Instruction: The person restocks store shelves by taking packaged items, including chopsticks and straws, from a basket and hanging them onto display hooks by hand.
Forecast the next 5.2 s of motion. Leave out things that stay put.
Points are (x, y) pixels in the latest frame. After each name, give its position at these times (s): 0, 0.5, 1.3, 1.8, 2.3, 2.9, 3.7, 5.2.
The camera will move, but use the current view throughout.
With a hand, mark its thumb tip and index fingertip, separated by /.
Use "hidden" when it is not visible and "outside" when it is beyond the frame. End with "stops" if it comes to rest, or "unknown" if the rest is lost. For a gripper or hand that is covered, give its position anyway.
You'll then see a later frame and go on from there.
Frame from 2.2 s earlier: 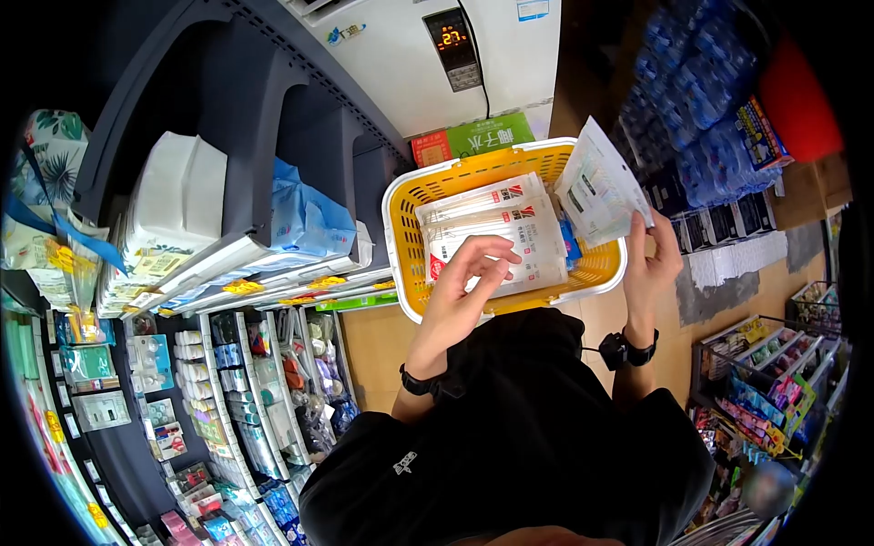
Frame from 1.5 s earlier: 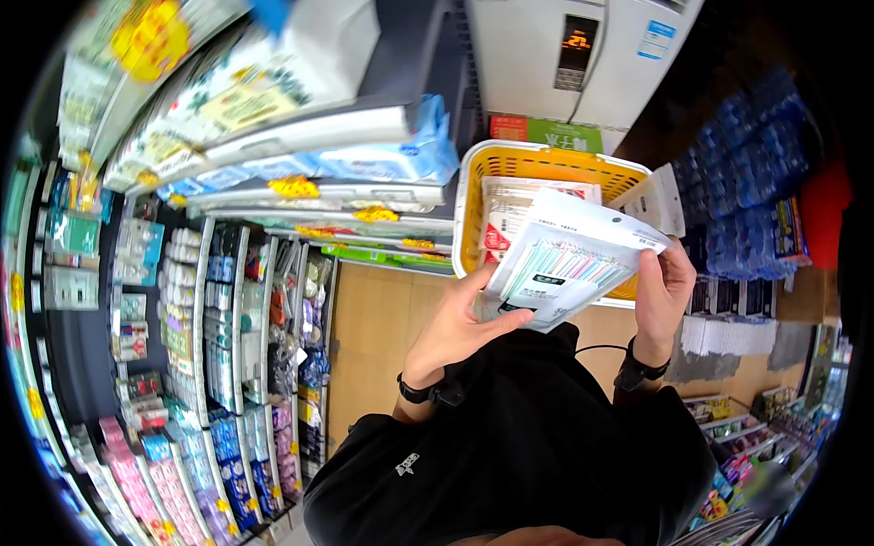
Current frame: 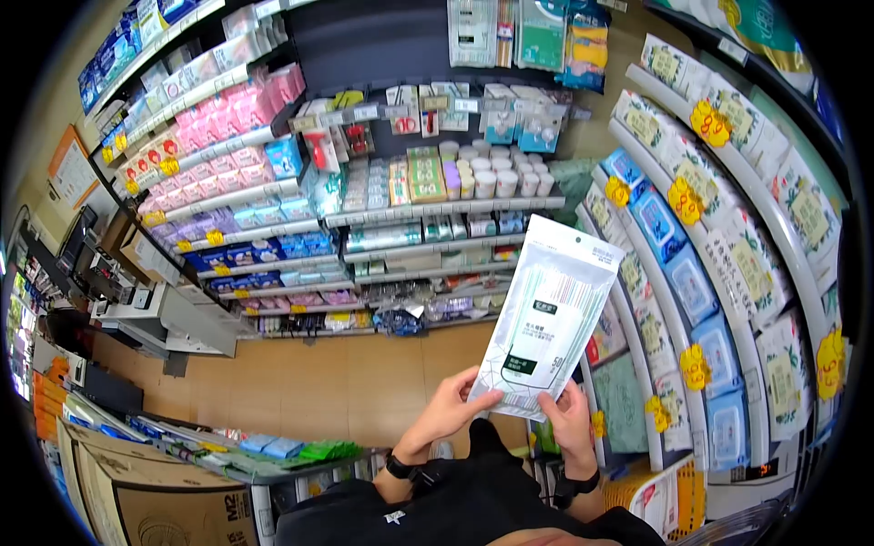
pack of multicolored striped straws: (549, 317) (554, 206) (505, 92) (495, 40) (494, 33) (494, 33) (477, 28) (473, 25)
left hand: (500, 395)/(501, 372) (522, 282)/(520, 267) (501, 148)/(497, 141) (484, 80)/(483, 75) (482, 76)/(480, 70) (482, 75)/(480, 66) (448, 77)/(444, 71) (501, 204)/(504, 201)
right hand: (540, 394)/(543, 374) (554, 298)/(556, 276) (536, 153)/(533, 147) (517, 90)/(515, 86) unknown

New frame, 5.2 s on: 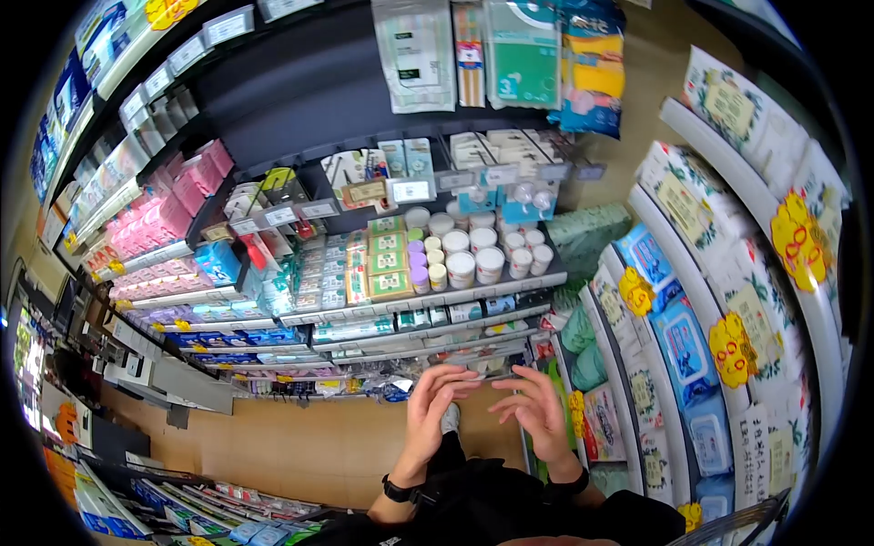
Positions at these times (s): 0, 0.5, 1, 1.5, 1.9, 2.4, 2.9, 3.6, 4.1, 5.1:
left hand: (449, 386)/(458, 369) (436, 459)/(479, 446) (422, 543)/(467, 532) outside outside unknown
right hand: (517, 407)/(519, 368) (542, 494)/(546, 453) outside outside unknown

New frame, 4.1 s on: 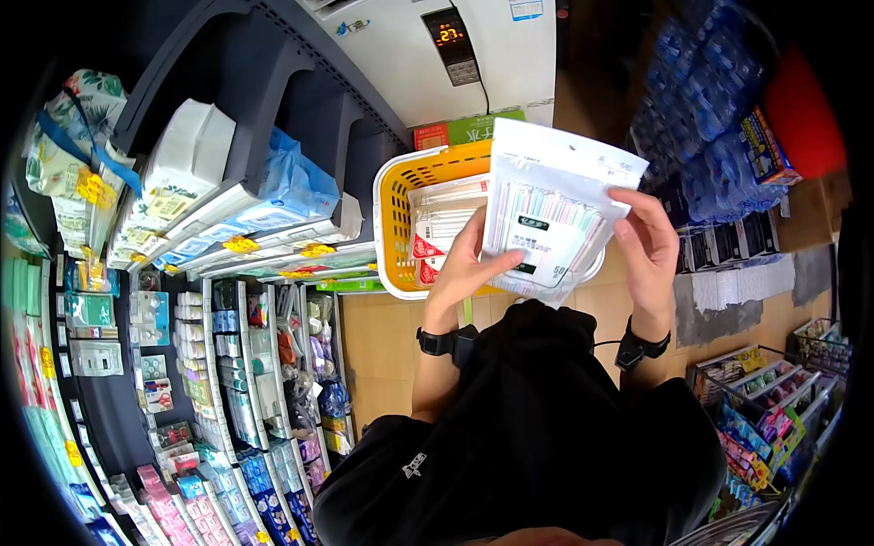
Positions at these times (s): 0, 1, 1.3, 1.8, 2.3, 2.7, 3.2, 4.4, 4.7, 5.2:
pack of multicolored striped straws: (553, 214) (313, 360) (275, 410) (244, 444) (205, 413) (167, 385) (133, 380) (93, 371) stops
left hand: (521, 255)/(501, 202) (313, 395)/(305, 381) (288, 452)/(280, 439) (265, 479)/(258, 469) (238, 451)/(233, 444) (204, 417)/(201, 414) (166, 402)/(163, 401) (125, 388)/(120, 390) stops
right hand: (618, 226)/(611, 197) (364, 387)/(354, 363) (312, 428)/(298, 410) (284, 460)/(277, 449) (239, 424)/(234, 415) (193, 388)/(191, 382) (156, 374)/(155, 370) (114, 363)/(113, 360) stops

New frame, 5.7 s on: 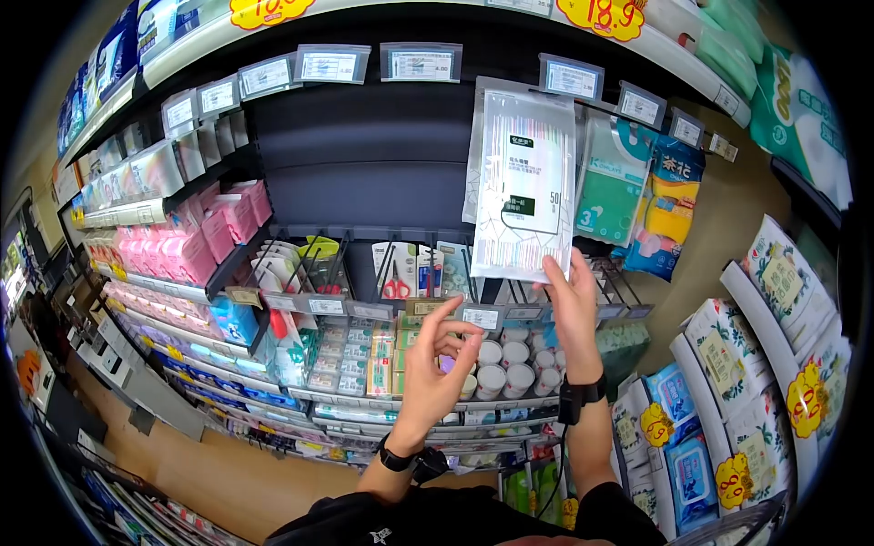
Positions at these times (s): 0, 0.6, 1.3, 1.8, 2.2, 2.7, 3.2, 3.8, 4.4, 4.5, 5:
pack of multicolored striped straws: (524, 184) (513, 165) (507, 160) stops
left hand: (474, 341)/(460, 301) outside unknown
right hand: (549, 256)/(546, 248) (522, 237)/(545, 219) (545, 469)/(559, 411) outside/(550, 534) outside outside unknown

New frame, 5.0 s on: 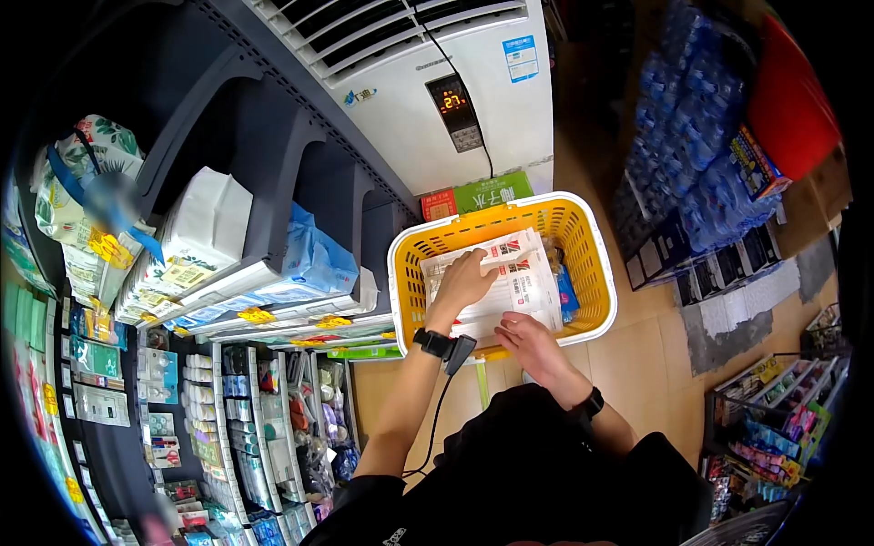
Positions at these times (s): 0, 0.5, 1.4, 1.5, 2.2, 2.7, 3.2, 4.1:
white and red pack of bent straws: (498, 293) (497, 288) (507, 258) (501, 266) (351, 404) (264, 489) (231, 523) (180, 480)
left hand: (496, 271)/(483, 256) (499, 287)/(482, 256) (487, 274)/(464, 245) (476, 283)/(453, 256) (354, 444)/(336, 430) (277, 516)/(272, 517) outside/(244, 544) (206, 501)/(203, 499)
right hand: (512, 324)/(505, 315) (507, 319)/(501, 311) (526, 319)/(530, 289) (528, 324)/(535, 287) (402, 422)/(383, 381) (322, 505)/(304, 481) (281, 532)/(271, 519) (211, 484)/(204, 474)

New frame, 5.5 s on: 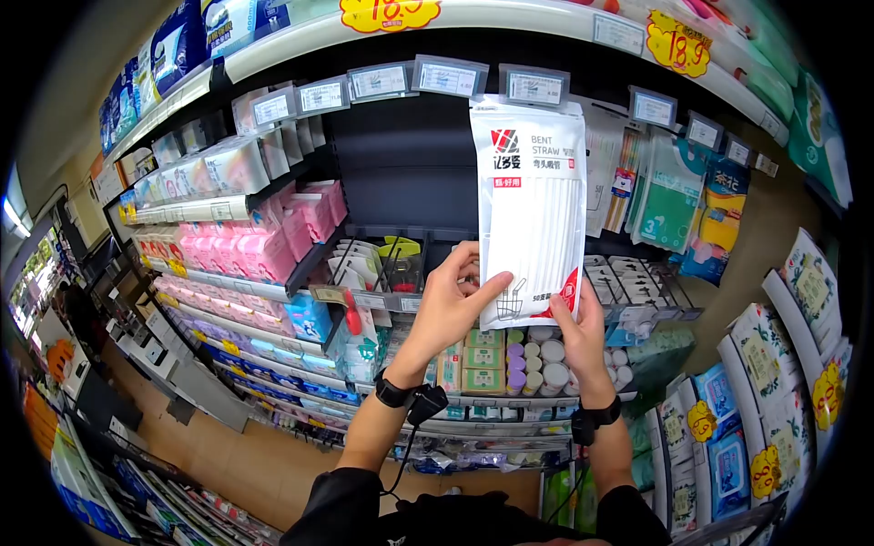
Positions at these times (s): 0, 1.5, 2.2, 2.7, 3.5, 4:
white and red pack of bent straws: (530, 212) (510, 177) (506, 160) stops
left hand: (508, 275)/(497, 254) (463, 267)/(441, 231) (443, 317)/(425, 278) (475, 425)/(474, 399) outside outside
right hand: (554, 295)/(554, 277) (528, 231)/(529, 220) (511, 242)/(527, 228) (551, 453)/(545, 411) outside/(558, 544) outside

